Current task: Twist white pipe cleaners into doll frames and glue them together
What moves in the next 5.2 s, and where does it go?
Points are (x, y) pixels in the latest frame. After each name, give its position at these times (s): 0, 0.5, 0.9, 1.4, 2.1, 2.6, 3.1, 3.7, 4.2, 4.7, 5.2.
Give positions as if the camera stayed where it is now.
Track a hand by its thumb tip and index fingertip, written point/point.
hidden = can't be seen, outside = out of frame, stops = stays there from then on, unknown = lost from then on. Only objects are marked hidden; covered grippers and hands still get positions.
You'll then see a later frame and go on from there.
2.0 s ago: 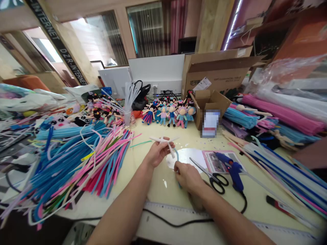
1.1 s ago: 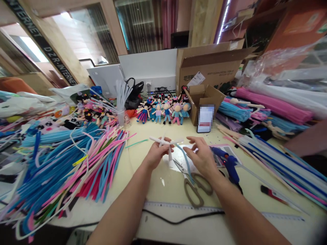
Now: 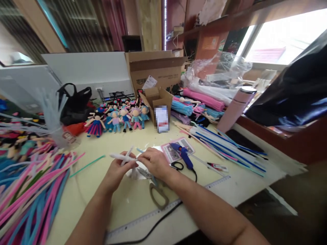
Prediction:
white pipe cleaner doll frame: (126, 159) (125, 156) (125, 155) (120, 154) (120, 154) (122, 154) (126, 157) stops
light blue pipe cleaner: (151, 174) (153, 168) (152, 167) (153, 164) (231, 206) (205, 162) stops
long white pipe cleaner: hidden hidden hidden hidden hidden hidden hidden hidden hidden (252, 178) (185, 232)
left hand: (136, 162)/(135, 159) (129, 157)/(128, 155) (128, 156)/(127, 154) (120, 153)/(118, 150) (122, 154)/(120, 150) (123, 155)/(121, 151) (127, 157)/(126, 153) (127, 157)/(127, 152) (127, 157)/(127, 152) (126, 157)/(126, 152) (123, 157)/(122, 152)
right hand: (138, 159)/(137, 161) (147, 152)/(147, 154) (153, 163)/(147, 157) (150, 162)/(144, 156) (236, 212)/(222, 209) (209, 140)/(208, 141) (207, 135)/(207, 137) (207, 132)/(205, 134) (209, 135)/(209, 138) (221, 142)/(228, 146) (177, 227)/(182, 224)

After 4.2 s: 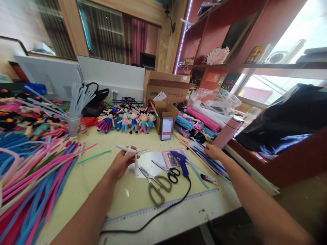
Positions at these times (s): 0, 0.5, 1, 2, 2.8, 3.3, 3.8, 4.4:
white pipe cleaner doll frame: (134, 152) (134, 151) (133, 151) (127, 147) (134, 150) (132, 152) (132, 153) (135, 154)
long white pipe cleaner: hidden (237, 189) (181, 220) (140, 200) stops
blue hot glue gun: (180, 159) (180, 159) (180, 159) (180, 159) (180, 157) (176, 145) (162, 150) (159, 153)
left hand: (137, 153)/(135, 149) (136, 152)/(134, 149) (133, 152)/(132, 148) (128, 149)/(127, 145) (134, 150)/(134, 148) (131, 147)/(132, 149) (134, 148)/(135, 150) (136, 151)/(136, 152)
right hand: (205, 150)/(205, 152) (215, 156)/(220, 160) (176, 211)/(180, 211) (156, 183)/(153, 186) (174, 160)/(176, 157) (170, 149)/(170, 150) (159, 155)/(158, 157) (155, 158)/(153, 157)

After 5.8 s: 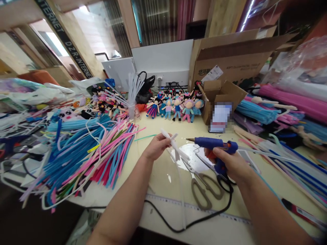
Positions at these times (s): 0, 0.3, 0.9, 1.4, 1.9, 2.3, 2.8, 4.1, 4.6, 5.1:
white pipe cleaner doll frame: (172, 142) (173, 140) (175, 146) (177, 145) (176, 148) stops
blue hot glue gun: (216, 145) (215, 143) (213, 147) (209, 149) (201, 153) (196, 155) (196, 156) (198, 154) stops
left hand: (171, 140)/(172, 138) (172, 138)/(172, 137) (175, 144)/(172, 141) (177, 143)/(175, 143) (179, 142)/(174, 144) (179, 144)/(176, 145) stops
right hand: (210, 149)/(206, 153) (211, 146)/(207, 151) (207, 152)/(205, 155) (204, 154)/(203, 158) (197, 157)/(196, 158) (193, 160)/(196, 162) (193, 161)/(199, 164) (194, 158)/(196, 159) stops

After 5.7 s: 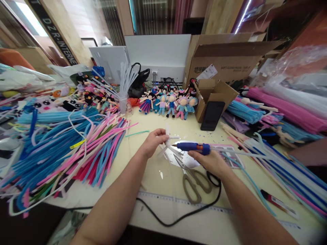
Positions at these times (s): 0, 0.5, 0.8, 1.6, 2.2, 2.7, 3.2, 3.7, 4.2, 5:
white pipe cleaner doll frame: (168, 142) (167, 143) (168, 142) (164, 139) (165, 139) (164, 139) (163, 137) (159, 135) stops
long white pipe cleaner: (172, 189) (172, 189) (172, 189) (172, 189) (172, 189) (172, 189) (172, 189) (172, 189) (175, 179) (209, 178)
blue hot glue gun: (193, 147) (194, 147) (192, 147) (236, 153) (234, 157) stops
left hand: (169, 137)/(167, 136) (169, 136)/(167, 136) (170, 136)/(167, 136) (165, 132)/(163, 132) (166, 133)/(164, 132) (166, 133)/(164, 132) (165, 133)/(163, 132) (161, 130)/(159, 130) (159, 128)/(157, 129) (160, 127)/(158, 129)
right hand: (189, 152)/(190, 154) (192, 150)/(191, 156) (189, 151)/(189, 154) (226, 154)/(227, 153) (254, 171)/(247, 164) (246, 166)/(241, 163) (312, 157)/(308, 153) (192, 150)/(188, 143) (168, 157)/(170, 157) (199, 153)/(194, 152)

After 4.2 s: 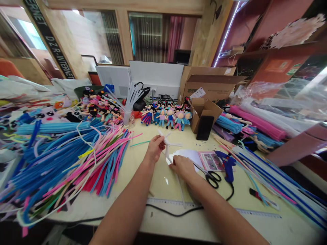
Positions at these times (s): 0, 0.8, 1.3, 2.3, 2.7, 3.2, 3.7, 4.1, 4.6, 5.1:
white pipe cleaner doll frame: (166, 143) (166, 144) (175, 150) (178, 154) (176, 153) (179, 156) (181, 157) stops
long white pipe cleaner: (180, 184) (211, 174) (205, 170) (195, 171) (190, 163) (190, 163) (190, 165) stops
left hand: (165, 137)/(162, 138) (166, 136)/(164, 138) (178, 144)/(175, 145) (180, 149)/(178, 149) (178, 148)/(176, 148) (181, 149)/(178, 149) (183, 151)/(181, 150) stops
right hand: (172, 164)/(173, 165) (201, 156)/(196, 156) (204, 168)/(198, 173) (197, 170)/(195, 177) (195, 161)/(189, 164) (192, 160)/(184, 159) (189, 159)/(189, 164) (188, 160)/(187, 164) stops

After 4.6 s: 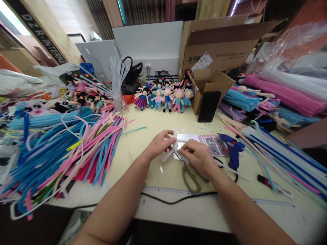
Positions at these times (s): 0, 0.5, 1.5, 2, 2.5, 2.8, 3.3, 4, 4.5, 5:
white pipe cleaner doll frame: (175, 146) (175, 146) (178, 144) (178, 144) (178, 143) (179, 142) (179, 140) (178, 136) stops
long white pipe cleaner: (181, 153) (181, 155) (184, 153) (184, 153) (186, 153) (188, 152) (192, 149) (189, 141) (186, 136) (185, 136)
left hand: (177, 139)/(175, 135) (178, 139)/(176, 136) (179, 147)/(179, 140) (179, 149)/(179, 141) (180, 147)/(178, 139) (181, 147)/(179, 138) (180, 144)/(177, 134) (178, 139)/(175, 131) (175, 138)/(174, 131) (174, 140)/(177, 132)
right hand: (180, 150)/(182, 153) (181, 150)/(183, 154) (182, 148)/(184, 151) (183, 148)/(184, 151) (185, 145)/(184, 146) (184, 145)/(188, 146) (183, 143)/(187, 147) (181, 142)/(182, 145) stops

